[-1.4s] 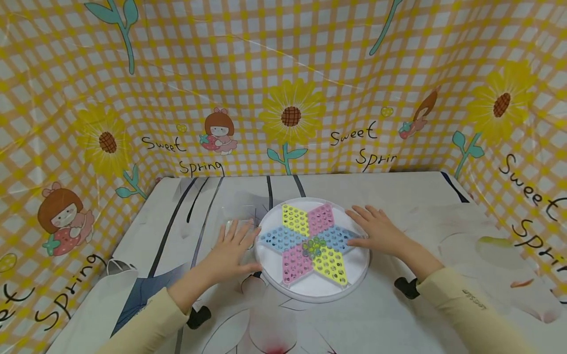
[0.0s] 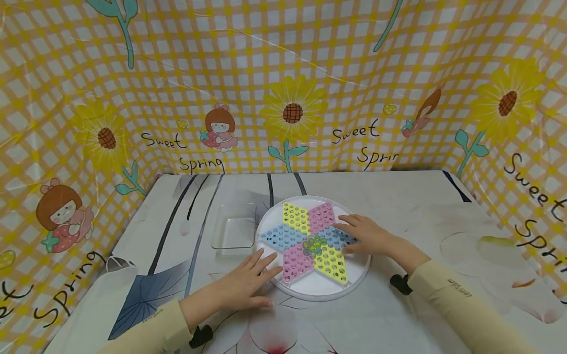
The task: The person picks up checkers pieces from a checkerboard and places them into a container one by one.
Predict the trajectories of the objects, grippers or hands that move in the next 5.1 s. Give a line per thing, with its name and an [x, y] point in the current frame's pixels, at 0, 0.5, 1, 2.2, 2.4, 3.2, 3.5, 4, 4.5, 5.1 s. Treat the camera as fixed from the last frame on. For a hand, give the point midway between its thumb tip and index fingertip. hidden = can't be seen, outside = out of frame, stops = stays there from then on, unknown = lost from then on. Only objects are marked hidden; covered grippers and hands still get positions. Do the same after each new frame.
blue glass marble: hidden hidden hidden [306, 250] [306, 250] [308, 250] [307, 249] [306, 246] [298, 232] [280, 216]
right hand: [352, 238] [370, 244] [374, 247] [374, 242] unknown

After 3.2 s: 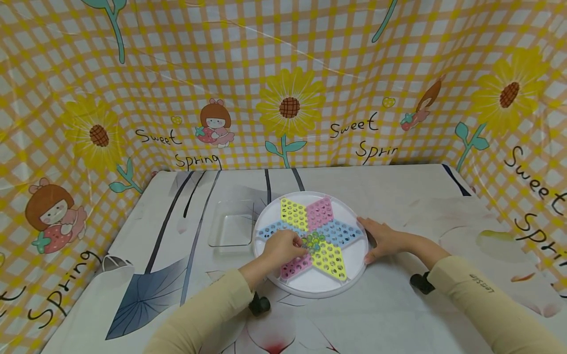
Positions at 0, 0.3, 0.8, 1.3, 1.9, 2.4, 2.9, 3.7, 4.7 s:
blue glass marble: [306, 248] [305, 247] [304, 243] [296, 230] [276, 215] [255, 206] [236, 207] [243, 217] [243, 217]
left hand: [319, 249] [319, 249] [316, 245] [311, 230] [293, 215] [270, 206] [252, 205] [239, 210] [257, 206]

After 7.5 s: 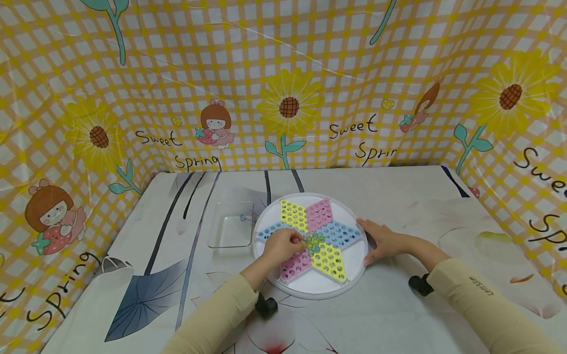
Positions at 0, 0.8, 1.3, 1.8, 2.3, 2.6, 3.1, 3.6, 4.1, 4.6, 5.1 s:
yellow glass marble: [304, 241] [303, 238] [298, 230] [286, 219] [266, 210] [250, 206] [234, 210] [225, 211] [221, 213] [233, 236] [233, 236]
left hand: [319, 243] [318, 238] [313, 229] [302, 218] [282, 209] [268, 205] [250, 208] [241, 209] [239, 211] [239, 211] [250, 207]

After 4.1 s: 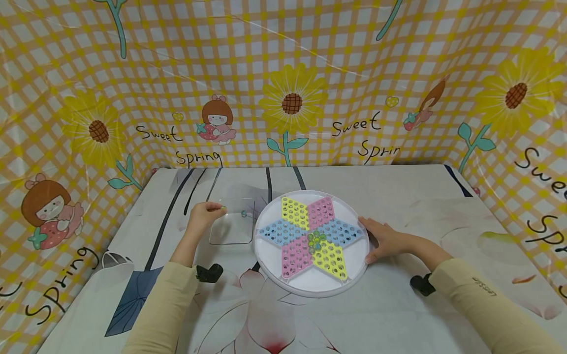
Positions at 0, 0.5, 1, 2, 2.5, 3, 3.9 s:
yellow glass marble: [226, 209] [226, 247] stops
left hand: [240, 208] [240, 209] [251, 204] [313, 227] [323, 243] [328, 250] [326, 252]

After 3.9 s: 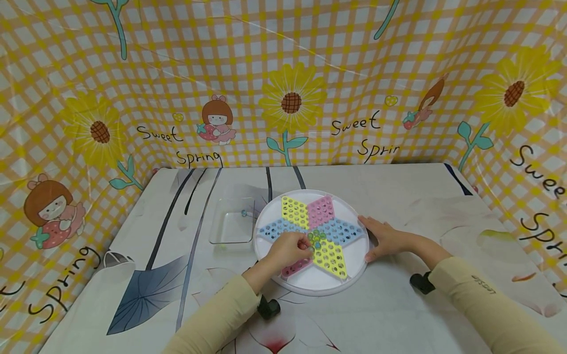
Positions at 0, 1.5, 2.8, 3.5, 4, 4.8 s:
teal glass marble: [311, 246] [305, 233] [255, 201] [231, 209] [225, 213] [246, 233]
left hand: [326, 251] [318, 232] [271, 201] [247, 207] [239, 212] [245, 207]

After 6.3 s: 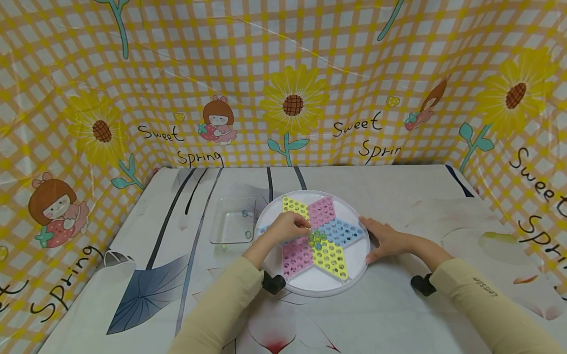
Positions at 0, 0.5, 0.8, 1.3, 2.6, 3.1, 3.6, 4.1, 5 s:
yellow-green glass marble: [311, 236] [311, 236] [312, 235] [311, 235] [295, 215] [278, 204] [253, 204] [234, 206] [233, 226]
left hand: [325, 229] [326, 236] [326, 235] [326, 236] [311, 214] [292, 205] [269, 202] [249, 205] [250, 207]

